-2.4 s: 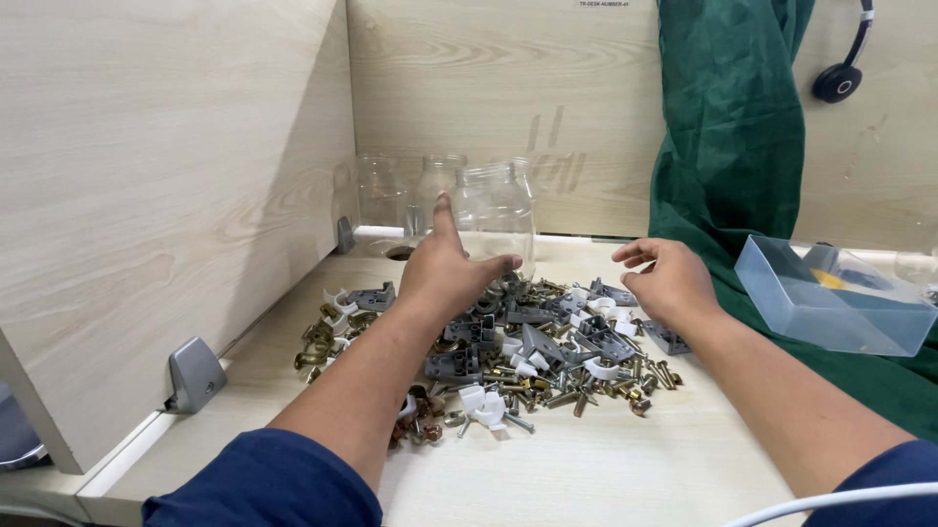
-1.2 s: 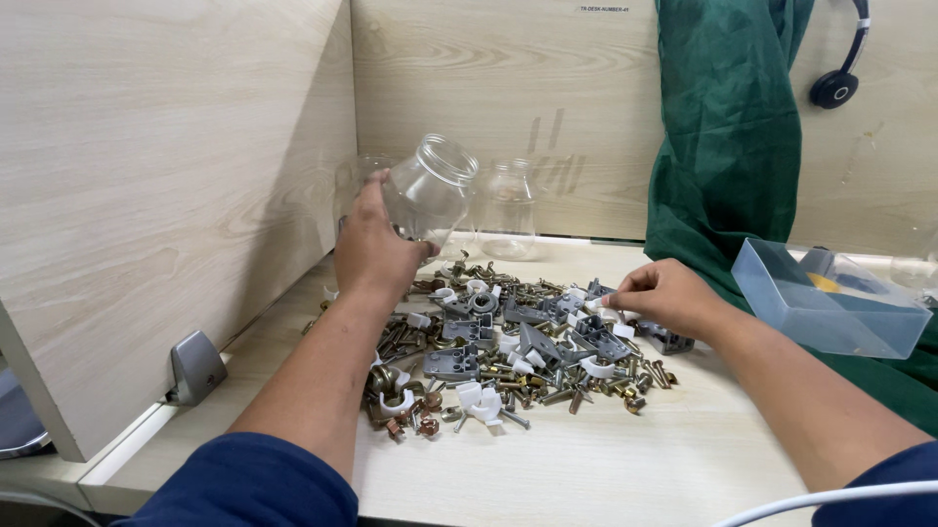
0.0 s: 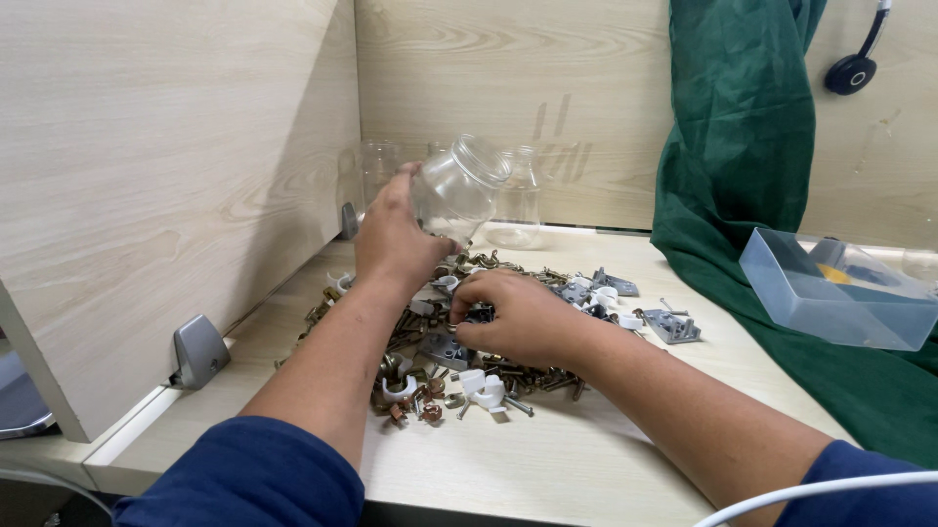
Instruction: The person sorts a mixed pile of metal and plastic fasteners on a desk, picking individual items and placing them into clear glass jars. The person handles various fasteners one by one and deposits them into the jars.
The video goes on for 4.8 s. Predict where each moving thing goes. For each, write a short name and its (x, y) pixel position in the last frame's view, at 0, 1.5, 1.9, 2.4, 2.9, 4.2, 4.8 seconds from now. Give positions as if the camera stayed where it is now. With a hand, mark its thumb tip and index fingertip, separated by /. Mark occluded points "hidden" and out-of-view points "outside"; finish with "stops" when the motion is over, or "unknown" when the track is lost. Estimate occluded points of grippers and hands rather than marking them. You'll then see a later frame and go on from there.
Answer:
clear round jar: (456, 193) (505, 205) (466, 187) (459, 183) (465, 193) (496, 211) (460, 191)
left hand: (459, 250)/(414, 166) (497, 269)/(475, 174) (465, 236)/(426, 163) (457, 237)/(416, 162) (457, 243)/(422, 169) (484, 267)/(463, 182) (456, 243)/(420, 172)
right hand: (463, 334)/(463, 326) (543, 206)/(571, 178) (509, 247)/(537, 228) (450, 349)/(473, 342) (444, 373)/(451, 365) (538, 221)/(556, 204) (520, 246)/(529, 241)

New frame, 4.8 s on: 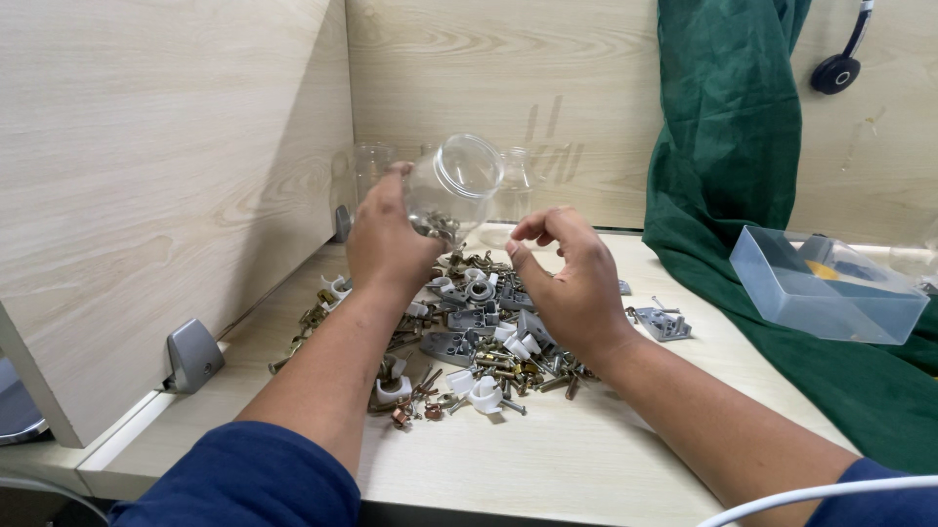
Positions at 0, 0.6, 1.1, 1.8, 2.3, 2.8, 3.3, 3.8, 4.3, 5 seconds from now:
clear round jar: (451, 192) (395, 181) (404, 182) (416, 187) (453, 198) (478, 216) (484, 218) (484, 216) (513, 217) (539, 212)
brass pipe clamp: hidden hidden hidden (426, 344) (540, 219) (541, 188) (510, 209) hidden hidden hidden
left hand: (448, 244)/(411, 173) (398, 230)/(350, 160) (406, 235)/(359, 165) (418, 240)/(373, 168) (442, 252)/(410, 170) (458, 267)/(443, 179) (462, 273)/(451, 183) (468, 272)/(450, 182) (495, 287)/(472, 181) (326, 299)/(315, 285)
right hand: (511, 246)/(521, 241) (402, 386)/(383, 374) (412, 376)/(388, 349) (436, 340)/(432, 332) (546, 228)/(554, 204) (540, 218)/(537, 197) (503, 250)/(501, 196) (501, 253)/(531, 181) (497, 271)/(551, 176) (513, 259)/(575, 172)

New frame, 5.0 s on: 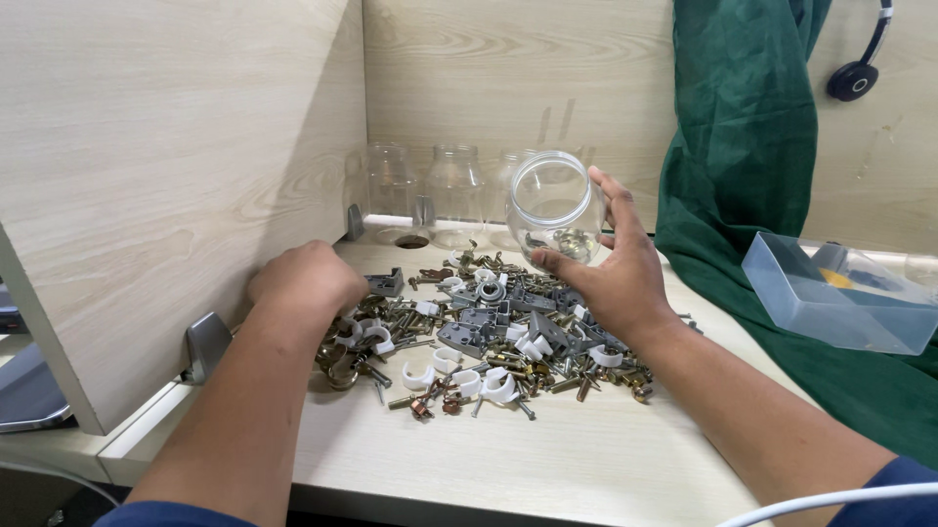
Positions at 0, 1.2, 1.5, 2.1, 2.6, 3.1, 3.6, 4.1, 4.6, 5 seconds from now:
clear round jar: (555, 211) (583, 221) (581, 226) (564, 239) (559, 242) (576, 231) stops
curved brass pipe clamp: hidden (483, 258) (490, 222) (517, 216) (516, 233) hidden hidden hidden hidden hidden
brass pipe clamp: hidden hidden hidden hidden hidden hidden hidden hidden (497, 284) (482, 207)
left hand: (341, 294)/(330, 281) (476, 237)/(474, 230) (481, 217)/(471, 201) (497, 210)/(490, 192) (494, 210)/(481, 190) (503, 236)/(487, 228) (504, 295)/(513, 257) (497, 303)/(512, 281) (501, 289)/(494, 278) (486, 218)/(469, 203)
right hand: (529, 258)/(593, 171) (560, 263)/(623, 186) (556, 267)/(616, 186) (541, 287)/(587, 190) (534, 293)/(576, 193) (552, 277)/(602, 182) stops

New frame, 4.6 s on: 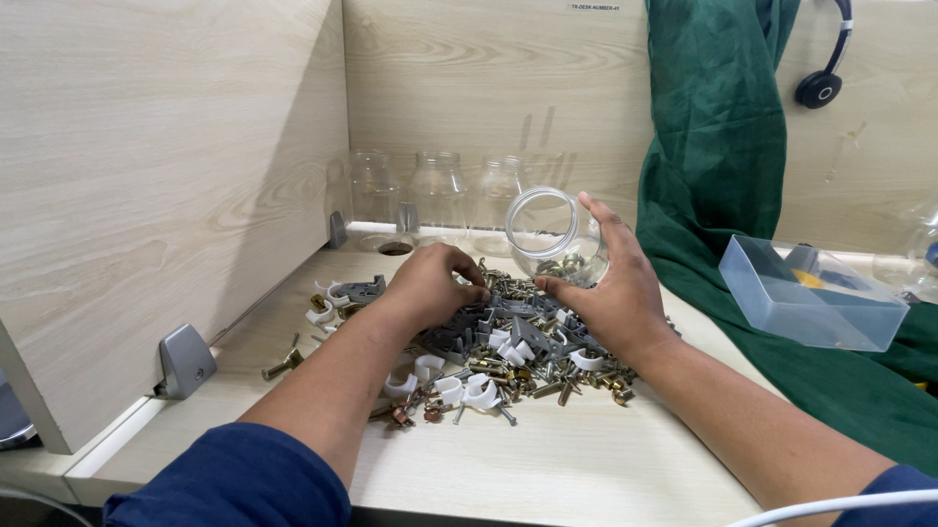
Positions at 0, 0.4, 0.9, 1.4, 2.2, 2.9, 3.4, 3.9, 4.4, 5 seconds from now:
brass pipe clamp: (481, 293) (465, 217) (497, 200) (524, 222) hidden hidden hidden hidden hidden hidden
left hand: (485, 298)/(477, 287) (469, 228)/(452, 213) (494, 217)/(485, 210) (516, 233)/(511, 227) (522, 241)/(501, 211) (447, 264)/(447, 238) (458, 294)/(456, 277) (458, 296)/(456, 283) (458, 296)/(457, 287) (464, 245)/(450, 201)

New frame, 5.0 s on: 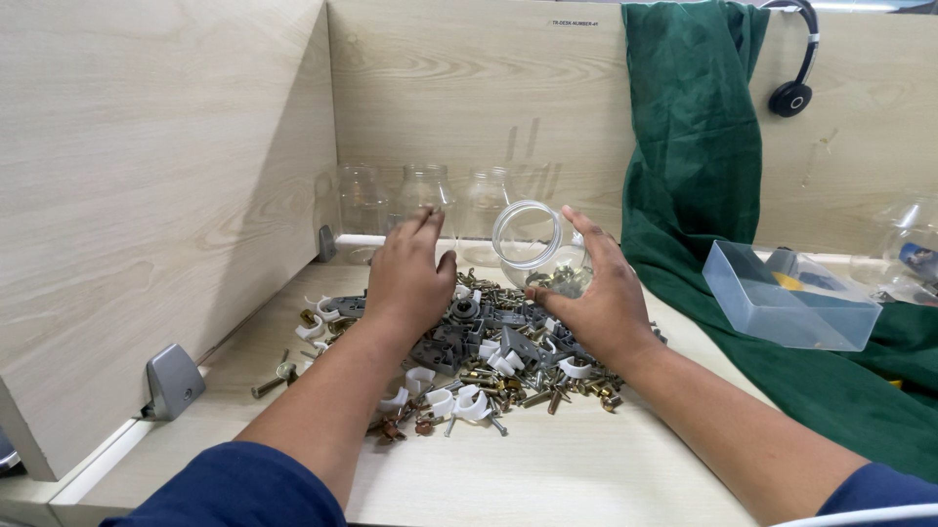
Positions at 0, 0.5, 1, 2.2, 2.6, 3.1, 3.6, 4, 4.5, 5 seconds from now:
clear round jar: (544, 253) (549, 248) (550, 248) (551, 248) (562, 244) (588, 233) (580, 237) (578, 237) (575, 238) (570, 238)
small metal clip: (435, 211) (506, 173) (533, 219) hidden hidden hidden hidden hidden hidden hidden
left hand: (450, 254)/(435, 211) (502, 237)/(508, 172) (514, 262)/(532, 222) (502, 268)/(506, 237) (455, 256)/(448, 239) (454, 291)/(453, 256) (469, 296)/(474, 290) (464, 295)/(463, 285) (452, 300)/(454, 285) (448, 287)/(429, 290)
right hand: (525, 295)/(568, 209) (529, 293)/(575, 206) (531, 293)/(572, 205) (531, 291)/(572, 206) (543, 281)/(592, 203) (569, 266)/(623, 197) (562, 272)/(613, 199) (560, 272)/(609, 199) (556, 274)/(603, 200) (551, 275)/(598, 200)

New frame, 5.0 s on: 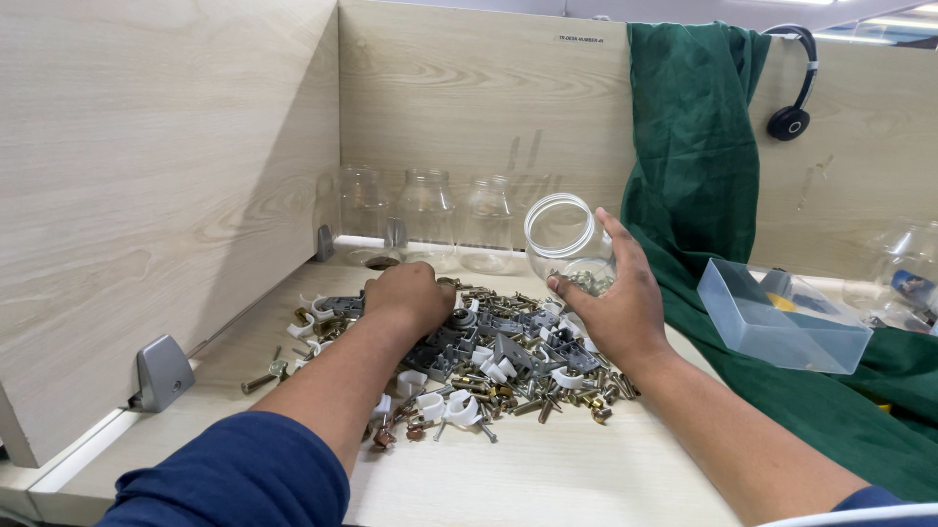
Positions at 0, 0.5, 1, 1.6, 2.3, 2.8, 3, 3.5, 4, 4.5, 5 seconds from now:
clear round jar: (570, 247) (568, 249) (566, 252) (550, 265) (568, 250) (573, 254) (569, 257) (567, 264) (564, 262) (557, 267) (542, 274)
brass pipe clamp: hidden (442, 278) (468, 208) (512, 233) hidden hidden hidden hidden hidden hidden hidden
brass clamp with flat tab: hidden hidden hidden hidden hidden hidden hidden (448, 286) (453, 283) (468, 236) (483, 244)
left hand: (446, 291)/(426, 293) (437, 276)/(441, 264) (470, 226)/(476, 203) (524, 246)/(508, 224) (408, 246)/(409, 225) (450, 300)/(444, 289) (449, 304)/(441, 299) (442, 293)/(444, 285) (437, 279)/(444, 273) (447, 244)/(445, 234) (459, 249)/(460, 238)
right hand: (550, 283)/(599, 210) (548, 284)/(597, 212) (550, 286)/(594, 212) (534, 302)/(569, 220) (545, 282)/(600, 213) (550, 277)/(620, 215) (540, 287)/(616, 220) (533, 294)/(605, 231) (533, 294)/(598, 226) (529, 301)/(588, 222) (517, 315)/(566, 224)

